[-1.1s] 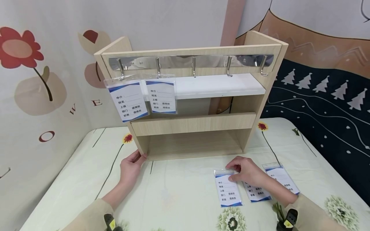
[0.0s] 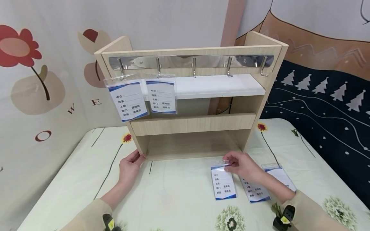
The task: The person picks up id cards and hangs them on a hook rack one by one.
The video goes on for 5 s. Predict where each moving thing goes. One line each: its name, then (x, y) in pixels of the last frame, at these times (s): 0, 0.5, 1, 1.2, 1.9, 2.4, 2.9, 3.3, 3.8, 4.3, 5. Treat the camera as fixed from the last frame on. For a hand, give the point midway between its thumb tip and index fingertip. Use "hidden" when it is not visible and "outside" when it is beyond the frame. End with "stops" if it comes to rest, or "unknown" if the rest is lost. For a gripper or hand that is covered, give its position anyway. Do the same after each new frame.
blue and white ID card: (223, 182) (218, 176) (215, 169) (213, 166) (207, 152) (203, 141) (201, 122) (198, 110) (193, 100) stops
right hand: (219, 166) (216, 160) (214, 154) (212, 150) (208, 137) (204, 125) (204, 107) (202, 92) (199, 80) (198, 78) (197, 77)

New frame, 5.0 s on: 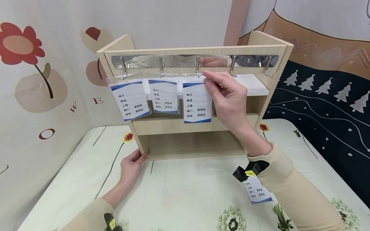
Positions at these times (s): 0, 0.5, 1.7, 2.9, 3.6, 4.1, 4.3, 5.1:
right hand: (200, 77) (200, 77) (199, 76) (207, 83) (226, 114) (239, 132) (244, 141) (251, 162)

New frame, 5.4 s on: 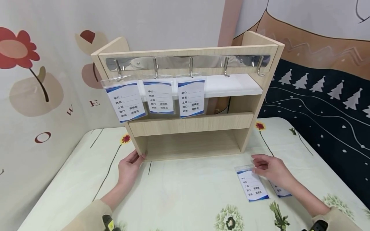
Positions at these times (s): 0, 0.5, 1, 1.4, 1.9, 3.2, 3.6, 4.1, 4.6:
blue and white ID card: (251, 183) (251, 183) (251, 183) (250, 184) (250, 183) (249, 178) (247, 176) (243, 171) (243, 161)
right hand: (248, 165) (246, 167) (245, 168) (244, 169) (243, 170) (245, 164) (244, 161) (243, 156) (245, 148)

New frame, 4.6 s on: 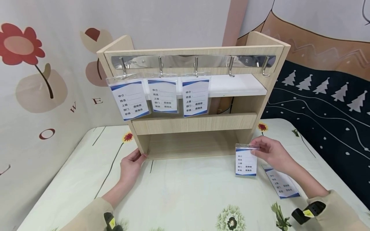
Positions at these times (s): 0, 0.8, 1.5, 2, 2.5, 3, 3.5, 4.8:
blue and white ID card: (246, 161) (242, 144) (242, 133) (240, 121) (234, 109) (231, 100) (232, 97) (229, 99)
right hand: (247, 149) (244, 132) (246, 119) (246, 106) (243, 92) (241, 82) (238, 77) (232, 76)

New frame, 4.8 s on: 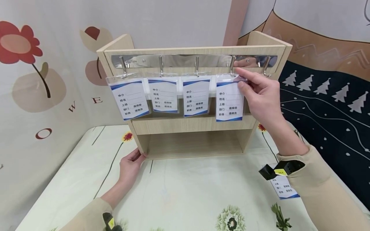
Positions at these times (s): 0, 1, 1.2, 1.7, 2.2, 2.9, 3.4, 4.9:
blue and white ID card: (230, 99) (227, 94) stops
right hand: (233, 76) (234, 75) (238, 76) (247, 94) (240, 121) (248, 136) (256, 139) (273, 158)

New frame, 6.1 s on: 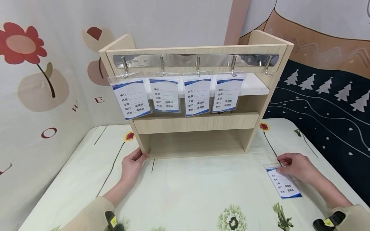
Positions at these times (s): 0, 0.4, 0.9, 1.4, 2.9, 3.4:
blue and white ID card: (283, 181) (283, 182) (282, 183) (283, 181) (276, 161) (277, 150)
right hand: (273, 165) (272, 167) (273, 168) (273, 166) (273, 144) (276, 132)

